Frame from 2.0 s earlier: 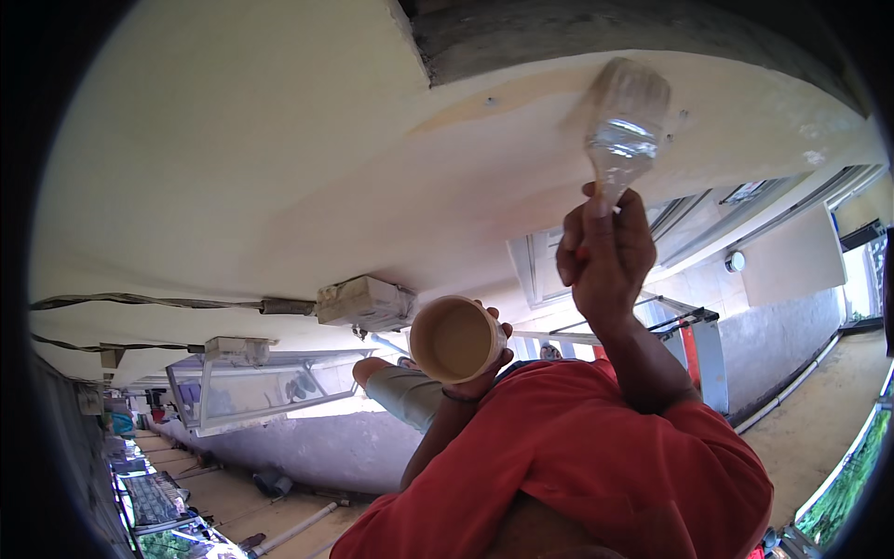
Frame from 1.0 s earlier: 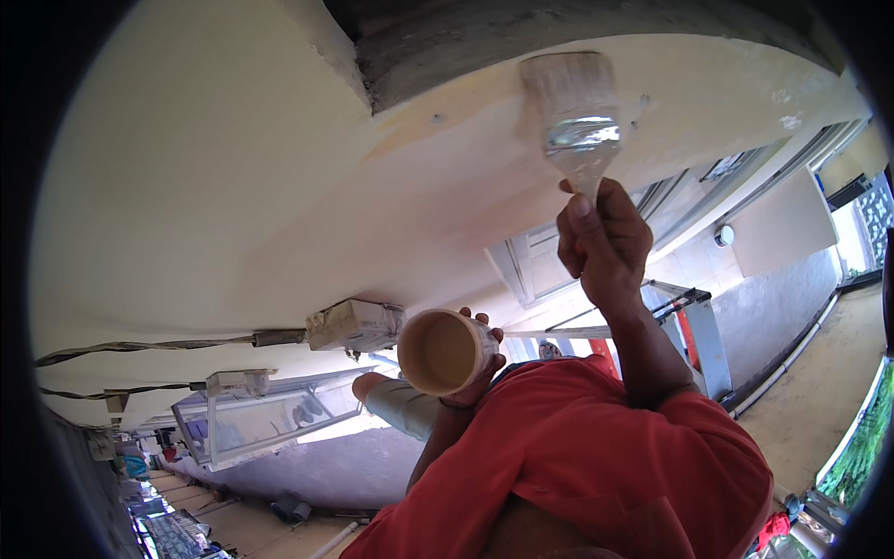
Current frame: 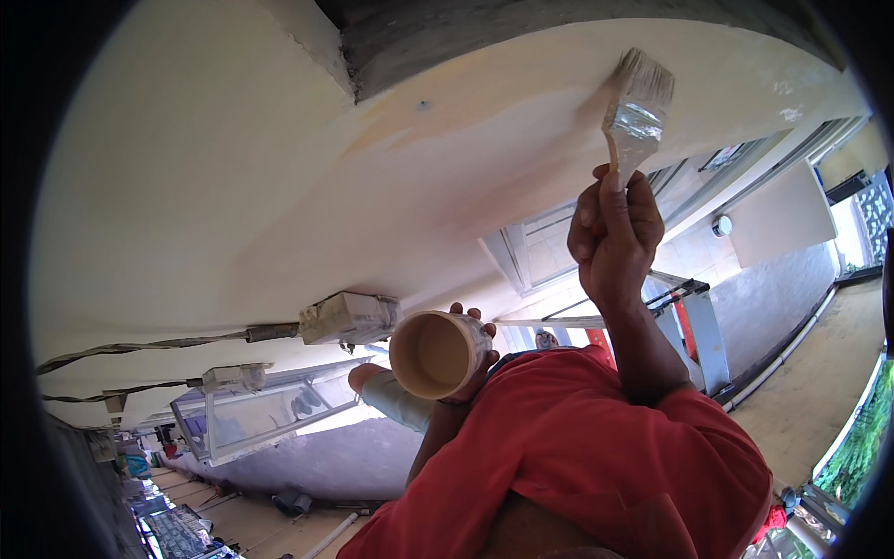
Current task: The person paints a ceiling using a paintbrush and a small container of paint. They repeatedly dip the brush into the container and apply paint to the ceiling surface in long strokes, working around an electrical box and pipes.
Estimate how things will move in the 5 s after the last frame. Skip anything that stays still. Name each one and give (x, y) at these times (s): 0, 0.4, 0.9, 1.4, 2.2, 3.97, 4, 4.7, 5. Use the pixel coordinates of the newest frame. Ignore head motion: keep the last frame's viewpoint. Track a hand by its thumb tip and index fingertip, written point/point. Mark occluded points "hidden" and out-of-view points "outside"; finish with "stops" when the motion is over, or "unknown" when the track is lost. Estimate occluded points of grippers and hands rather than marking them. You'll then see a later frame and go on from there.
wide paintbrush with orange-tipped handle: (634, 126) (628, 133) (603, 148) (545, 180) (537, 198) (476, 237) (482, 233) (579, 201) (469, 258)
small round paint container: (434, 355) (436, 356) (430, 357) (425, 354) (425, 351) (420, 361) (417, 360) (413, 379) (411, 382)
left hand: (421, 336)/(456, 305) (418, 339)/(455, 305) (417, 339)/(455, 306) (422, 332)/(457, 304) (424, 330)/(458, 302) (414, 342)/(446, 310) (411, 343)/(443, 310) (402, 364)/(429, 333) (397, 368)/(424, 335)
right hand: (612, 174)/(590, 172) (609, 185)/(586, 183) (589, 195)/(569, 198) (558, 225)/(538, 231) (545, 236)/(528, 253) (498, 262)/(497, 273) (495, 268)/(495, 276) (562, 230)/(544, 246) (481, 286)/(492, 299)

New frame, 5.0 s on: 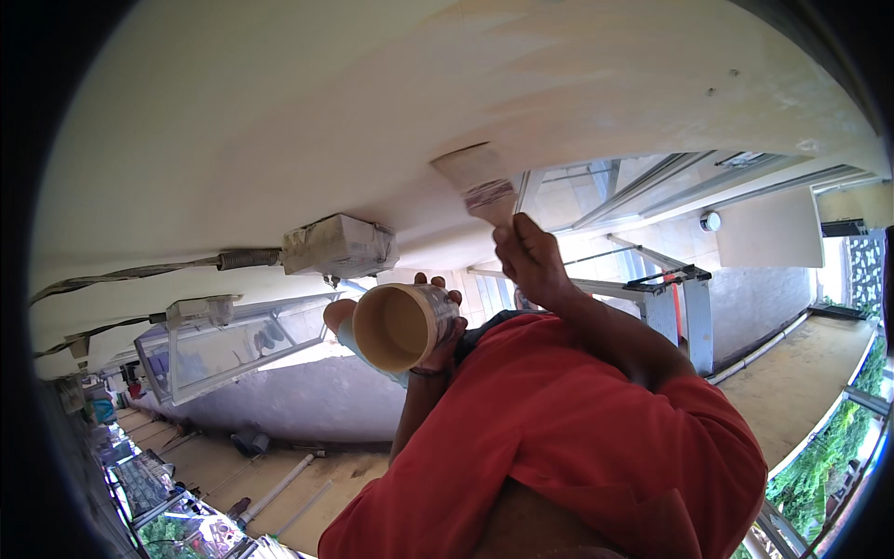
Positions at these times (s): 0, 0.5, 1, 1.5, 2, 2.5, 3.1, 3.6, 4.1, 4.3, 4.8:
wide paintbrush with orange-tipped handle: (489, 196) (474, 210) (495, 209) (547, 199) (583, 188) (703, 167) (737, 161) (745, 162) (754, 114) (805, 121) (814, 123)
small round paint container: (400, 327) (393, 337) (393, 332) (401, 317) (414, 307) (418, 298) (421, 296) (430, 292) (425, 288) (427, 286) (433, 284)
left hand: (386, 310)/(420, 275) (380, 317)/(412, 283) (387, 311)/(417, 276) (397, 297)/(435, 264) (412, 286)/(453, 256) (426, 274)/(463, 251) (428, 275)/(466, 249) (431, 271)/(472, 245) (422, 270)/(464, 242) (429, 265)/(467, 239) (441, 263)/(479, 237)
right hand: (498, 229)/(506, 245) (482, 241)/(492, 251) (505, 237)/(515, 244) (547, 225)/(545, 241) (578, 213)/(569, 229) (693, 184)/(675, 191) (728, 180)/(711, 185) (738, 180)/(721, 193) (750, 157)/(765, 147) (799, 141)/(789, 147) (811, 141)/(797, 150)

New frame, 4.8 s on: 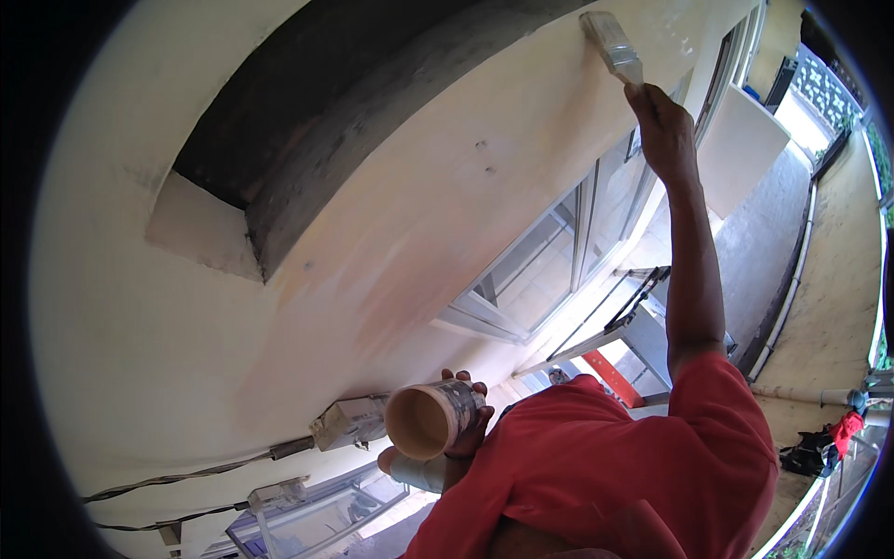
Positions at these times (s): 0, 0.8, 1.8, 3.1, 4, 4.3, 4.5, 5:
wide paintbrush with orange-tipped handle: (622, 61) (587, 68) (593, 127) (551, 227) (569, 198) (525, 270) (578, 190) (604, 174)
right hand: (629, 83)/(633, 102) (611, 97)/(617, 85) (610, 150)/(618, 140) (557, 254)/(562, 255) (570, 225)/(574, 242) (538, 298)/(544, 292) (577, 217)/(579, 234) (602, 197)/(601, 221)

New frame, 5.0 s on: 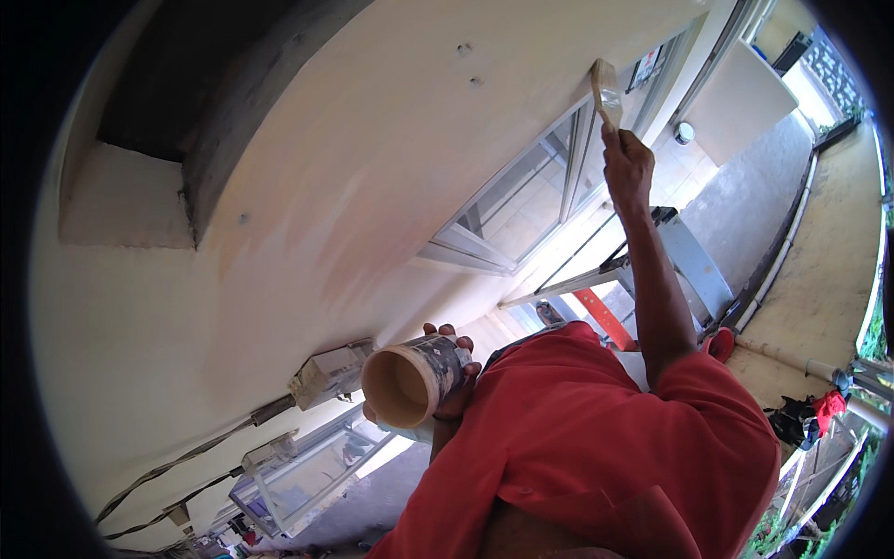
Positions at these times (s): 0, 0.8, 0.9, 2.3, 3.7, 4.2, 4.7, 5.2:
wide paintbrush with orange-tipped handle: (609, 102) (546, 170) (597, 147) (453, 318) (407, 409) (411, 400) (399, 393) (413, 351)
small round paint container: (408, 383) (412, 380) (413, 382) (423, 357) (438, 356) (441, 353) (438, 352) (434, 358)
left hand: (409, 359)/(426, 326) (407, 359)/(428, 325) (406, 361)/(427, 325) (405, 384)/(402, 354) (411, 381)/(412, 356) (413, 377)/(415, 352) (411, 379)/(412, 353) (407, 384)/(406, 357)
right hand: (606, 128)/(603, 154) (551, 204)/(556, 211) (589, 175)/(589, 193) (497, 335)/(476, 311) (435, 409)/(420, 415) (437, 400)/(422, 407) (423, 391)/(402, 391) (421, 328)/(404, 314)

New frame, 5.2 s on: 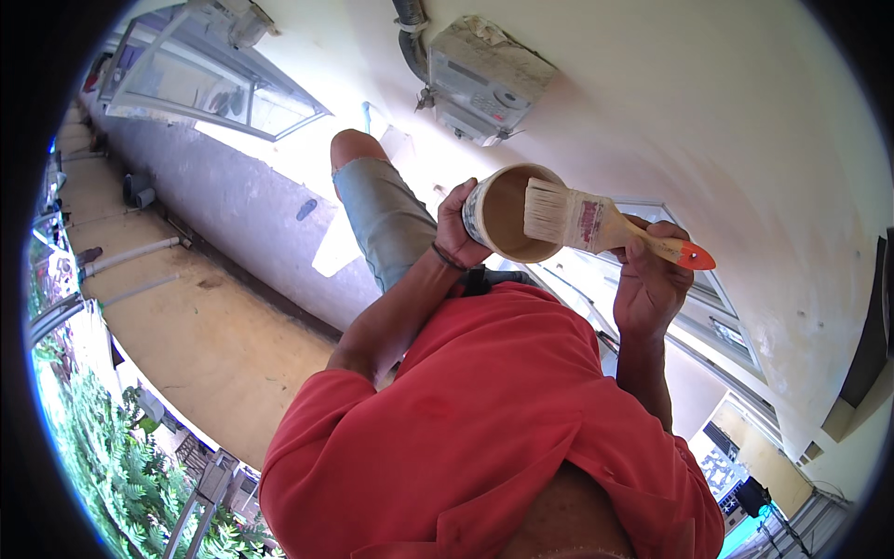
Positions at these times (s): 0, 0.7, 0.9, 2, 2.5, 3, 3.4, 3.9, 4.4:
wide paintbrush with orange-tipped handle: (590, 224) (576, 247) (578, 255) (754, 237) (789, 260) (774, 213) (782, 245) (781, 281) (761, 285)
small round paint container: (520, 212) (503, 219) (502, 221) (473, 207) (430, 208) (430, 206) (430, 203) (422, 198) (418, 197)
left hand: (461, 179)/(507, 175) (470, 184)/(504, 183) (464, 181)/(509, 181) (450, 176)/(508, 178) (402, 184)/(467, 173) (404, 179)/(464, 172) (402, 177)/(464, 167) stops
right hand: (639, 245)/(652, 225) (621, 292)/(619, 282) (601, 308)/(592, 293) (727, 247)/(708, 213) (764, 262)/(749, 237) (742, 203)/(718, 176) (757, 242)/(743, 217) (762, 278)/(751, 255) (742, 280)/(730, 260)

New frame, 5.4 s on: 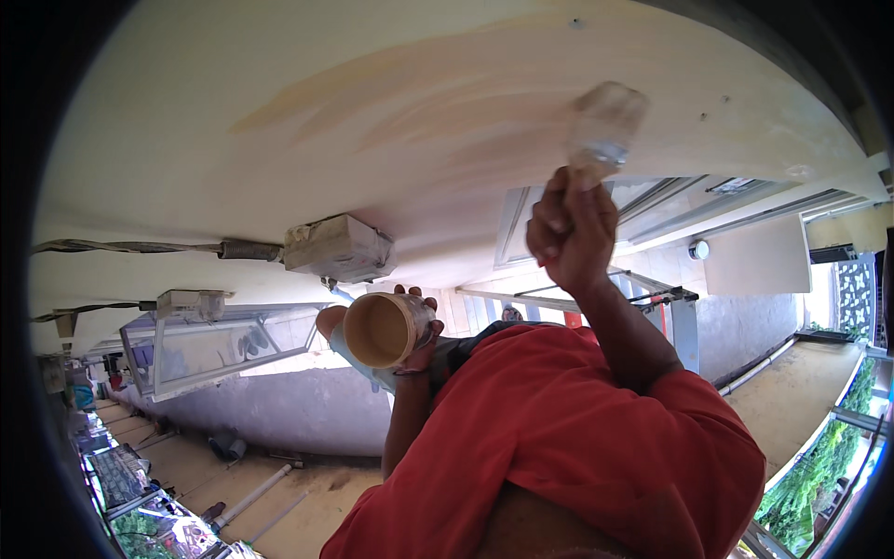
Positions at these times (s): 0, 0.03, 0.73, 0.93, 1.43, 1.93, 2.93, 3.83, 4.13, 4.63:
wide paintbrush with orange-tipped handle: (599, 151) (547, 159) (409, 205) (514, 174) (556, 169) (580, 144) (457, 119) (343, 129) (555, 78) (442, 81)
right hand: (574, 176)/(547, 191) (536, 184)/(512, 204) (422, 234)/(433, 235) (506, 199)/(503, 207) (537, 195)/(522, 202) (573, 174)/(538, 165) (439, 164)/(417, 172) (342, 178)/(331, 198) (518, 116)/(467, 118) (426, 127)/(393, 145)

